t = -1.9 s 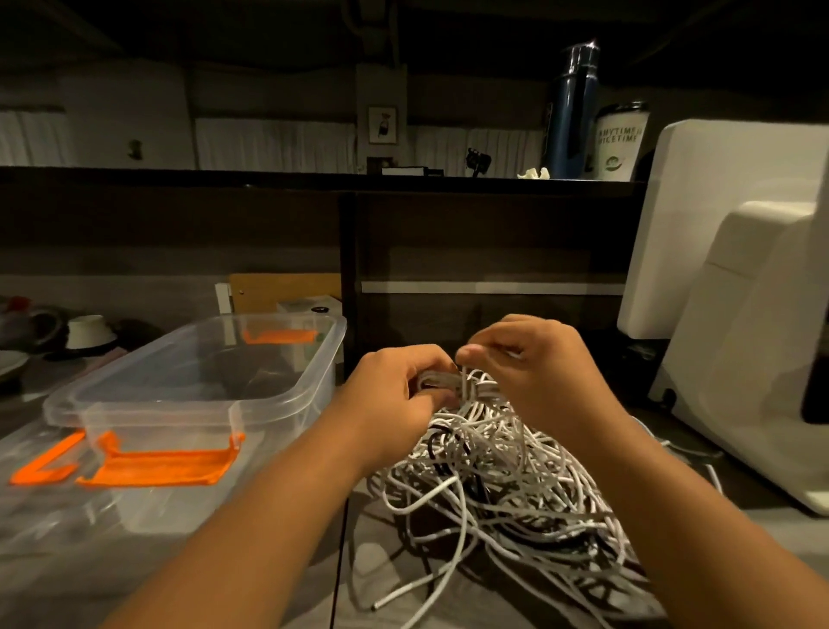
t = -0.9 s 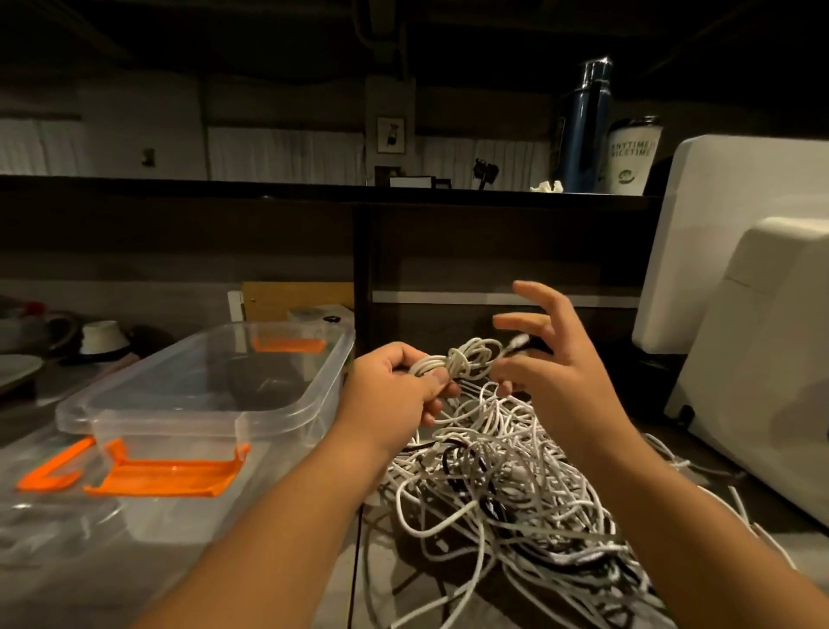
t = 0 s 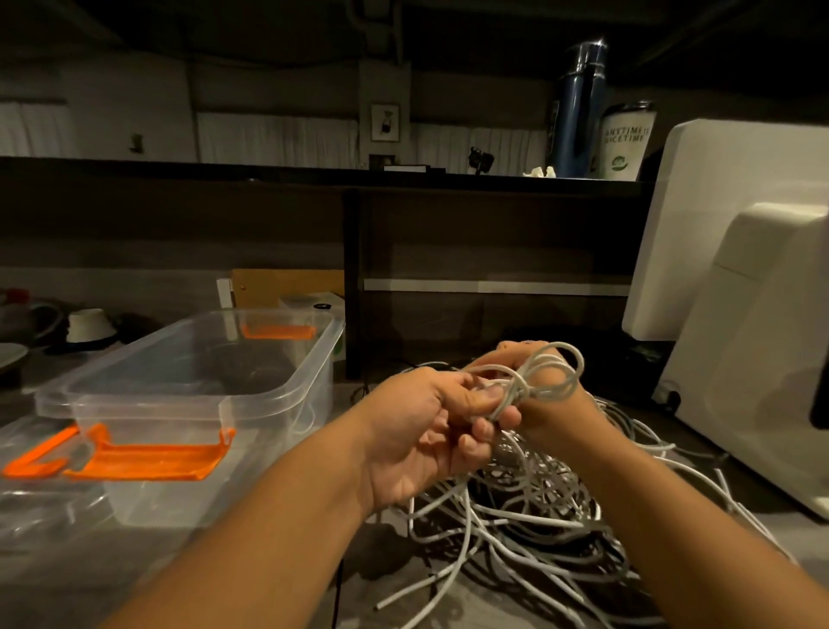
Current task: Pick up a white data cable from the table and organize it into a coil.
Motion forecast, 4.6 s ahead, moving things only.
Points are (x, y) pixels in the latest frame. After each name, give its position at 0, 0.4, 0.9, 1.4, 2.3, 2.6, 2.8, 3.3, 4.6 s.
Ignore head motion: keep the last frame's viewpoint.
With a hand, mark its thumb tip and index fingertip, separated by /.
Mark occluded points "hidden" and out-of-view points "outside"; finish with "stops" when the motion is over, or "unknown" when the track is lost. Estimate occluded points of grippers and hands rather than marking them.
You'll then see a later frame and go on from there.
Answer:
white data cable: (521, 381) (443, 327) (445, 370) (481, 379) (445, 372) (444, 381) (442, 386) (451, 387) (480, 370)
left hand: (500, 409)/(518, 402) (431, 346)/(437, 344) (433, 364)/(433, 375) (461, 385)/(469, 381) (433, 371)/(458, 363) (452, 386)/(464, 375) (443, 396)/(465, 380) (466, 395)/(471, 379) (460, 367)/(465, 377)
right hand: (465, 391)/(460, 389) (460, 405)/(457, 411) (461, 354)/(460, 369) (477, 347)/(471, 368) (459, 352)/(462, 359) (460, 356)/(457, 355) (451, 361)/(450, 358) (453, 351)/(465, 365) (464, 381)/(459, 400)

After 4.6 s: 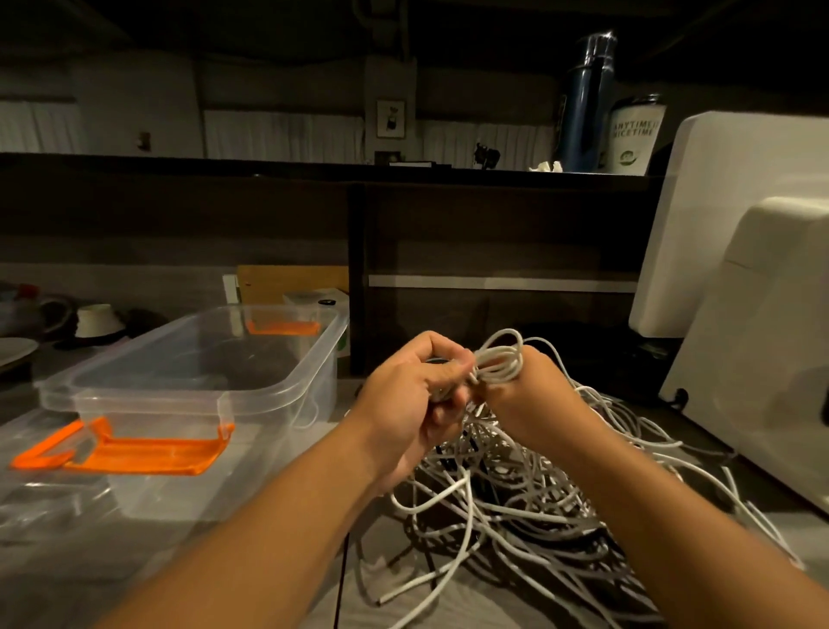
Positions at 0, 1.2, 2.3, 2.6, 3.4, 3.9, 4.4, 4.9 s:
white data cable: (484, 366) (430, 365) (459, 374) (451, 357) (447, 367) stops
left hand: (464, 363)/(469, 372) (443, 353)/(450, 361) (458, 372)/(463, 358) (450, 358)/(460, 350) (436, 358)/(457, 362) (435, 362)/(453, 358) (440, 364)/(463, 356) (435, 366)/(448, 369)
right hand: (468, 377)/(463, 396) (452, 357)/(448, 365) (467, 337)/(451, 364) (460, 358)/(442, 373) (456, 379)/(448, 377) (458, 369)/(453, 369) (471, 366)/(462, 372) (458, 370)/(456, 369)

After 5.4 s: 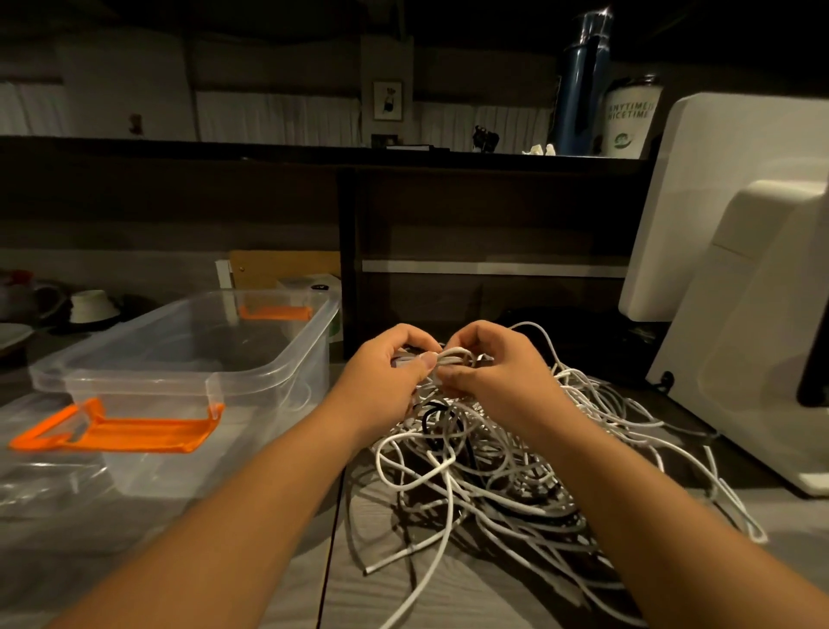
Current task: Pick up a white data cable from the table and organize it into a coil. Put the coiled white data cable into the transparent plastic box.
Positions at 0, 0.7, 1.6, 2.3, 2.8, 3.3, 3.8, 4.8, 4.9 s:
white data cable: (435, 358) (446, 286) (214, 285) (232, 371) stops
white data cable: hidden hidden hidden hidden hidden hidden (442, 362) (416, 308) (436, 319)
left hand: (429, 354)/(438, 351) (420, 285)/(417, 275) (218, 286)/(212, 281) (215, 321)/(217, 308) (229, 298)/(239, 292) (354, 292)/(371, 273) (421, 389)/(454, 384) (402, 306)/(422, 320) (420, 315)/(434, 323)
right hand: (434, 372)/(444, 359) (484, 279)/(475, 277) (259, 287)/(255, 289) (290, 314)/(283, 320) (282, 283)/(261, 287) (386, 264)/(365, 271) (427, 355)/(445, 387) (417, 341)/(419, 362) (425, 375)/(434, 393)

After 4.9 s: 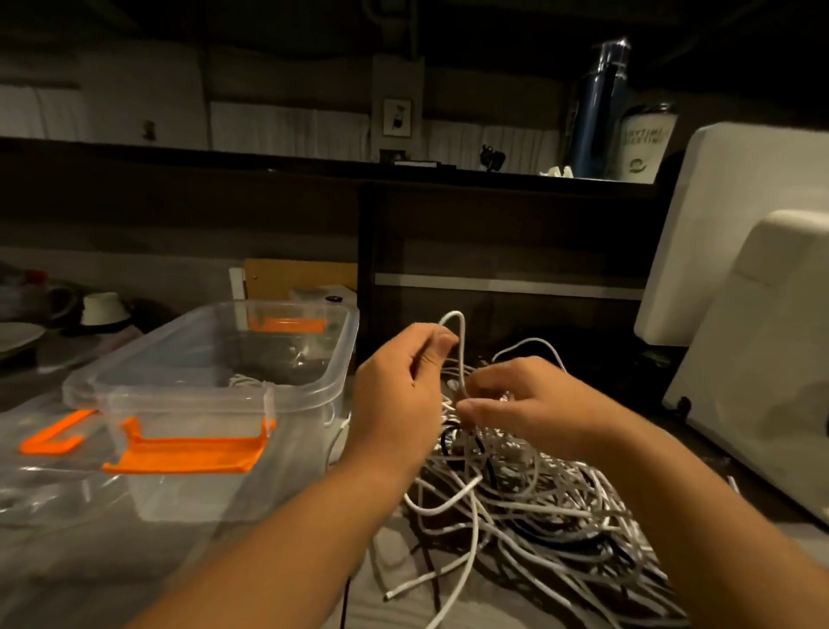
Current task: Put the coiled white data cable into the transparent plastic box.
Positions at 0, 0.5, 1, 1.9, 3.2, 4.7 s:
white data cable: (460, 337) (534, 332) (517, 315) (440, 315) (452, 363) (473, 348)
left hand: (445, 332)/(458, 341) (432, 338)/(463, 356) (461, 357)/(474, 374) (424, 345)/(451, 354) (464, 335)/(473, 350) (473, 377)/(482, 348)
right hand: (448, 394)/(454, 412) (490, 340)/(479, 350) (496, 340)/(474, 328) (467, 386)/(452, 371) (455, 371)/(441, 411) (494, 347)/(480, 349)

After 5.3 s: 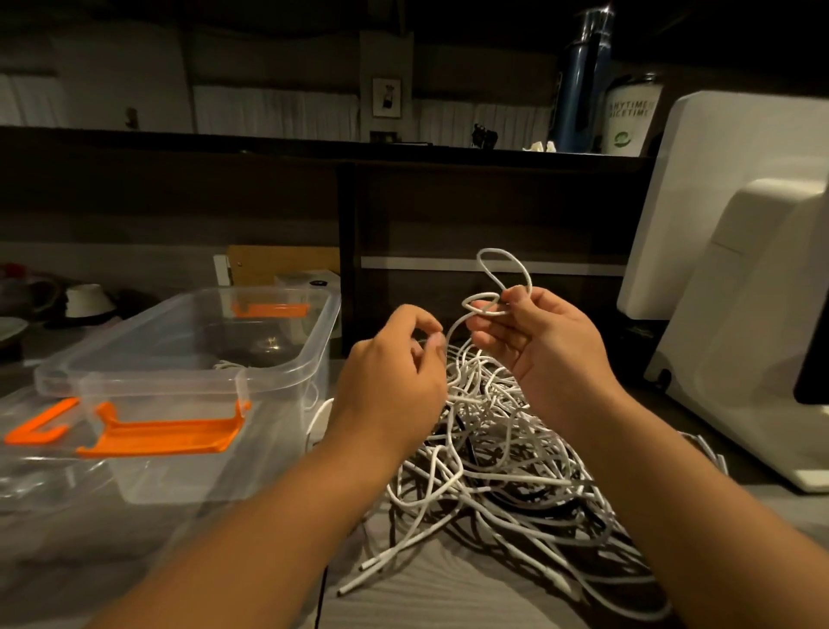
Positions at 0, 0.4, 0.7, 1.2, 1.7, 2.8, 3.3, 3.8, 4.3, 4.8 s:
white data cable: (492, 298) (470, 321) (461, 323) (468, 337) (465, 304) (455, 337) (429, 326) (421, 317) (448, 343) (397, 308)
left hand: (441, 335)/(445, 328) (426, 314)/(453, 318) (422, 321)/(449, 337) (443, 328)/(456, 364) (433, 303)/(455, 335) (431, 330)/(449, 370) (406, 272)/(475, 311) (470, 329)/(451, 312) (470, 310)/(502, 347) (433, 293)/(436, 311)
right hand: (510, 290)/(496, 295) (479, 324)/(485, 319) (454, 328)/(458, 328) (483, 318)/(473, 337) (502, 297)/(477, 309) (456, 330)/(455, 332) (442, 365)/(423, 369) (440, 346)/(442, 366) (463, 320)/(450, 328) (397, 398)/(413, 420)

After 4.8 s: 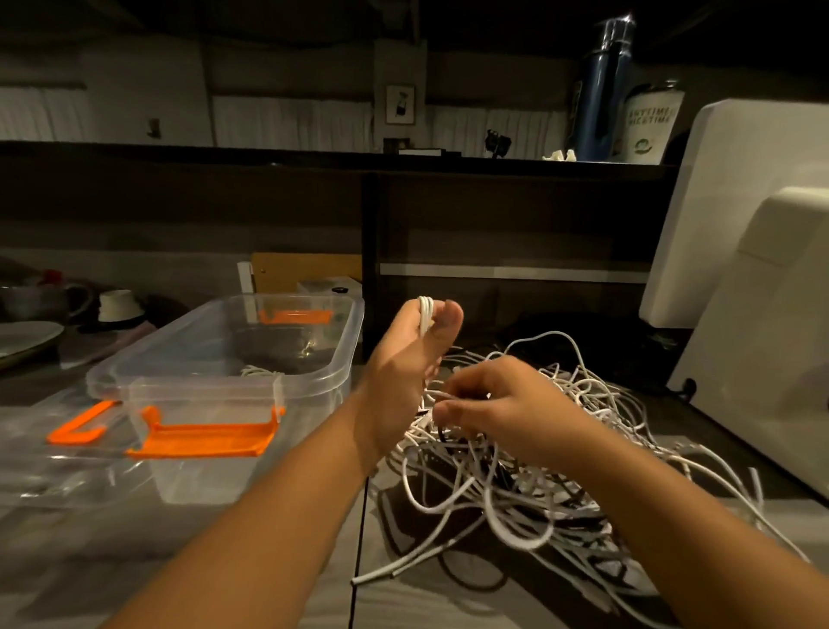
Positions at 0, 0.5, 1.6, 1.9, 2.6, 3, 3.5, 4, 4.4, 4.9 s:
white data cable: (426, 316) (467, 343) (430, 319) (459, 342) (460, 365) (455, 359) (458, 354) (483, 337) (477, 351) (469, 331)
left hand: (465, 302)/(463, 319) (506, 340)/(494, 359) (467, 307)/(467, 329) (518, 354)/(487, 367) (479, 408)/(494, 387) (476, 383)/(472, 388) (475, 352)/(481, 361) (459, 328)/(463, 317) (443, 342)/(451, 343) (431, 322)/(443, 319)
right hand: (425, 404)/(441, 426) (486, 339)/(472, 355) (427, 404)/(427, 414) (480, 375)/(465, 380) (471, 360)/(458, 324) (467, 347)/(463, 353) (478, 332)/(478, 348) (511, 306)/(499, 337) (509, 317)/(501, 343) (468, 388)/(445, 371)

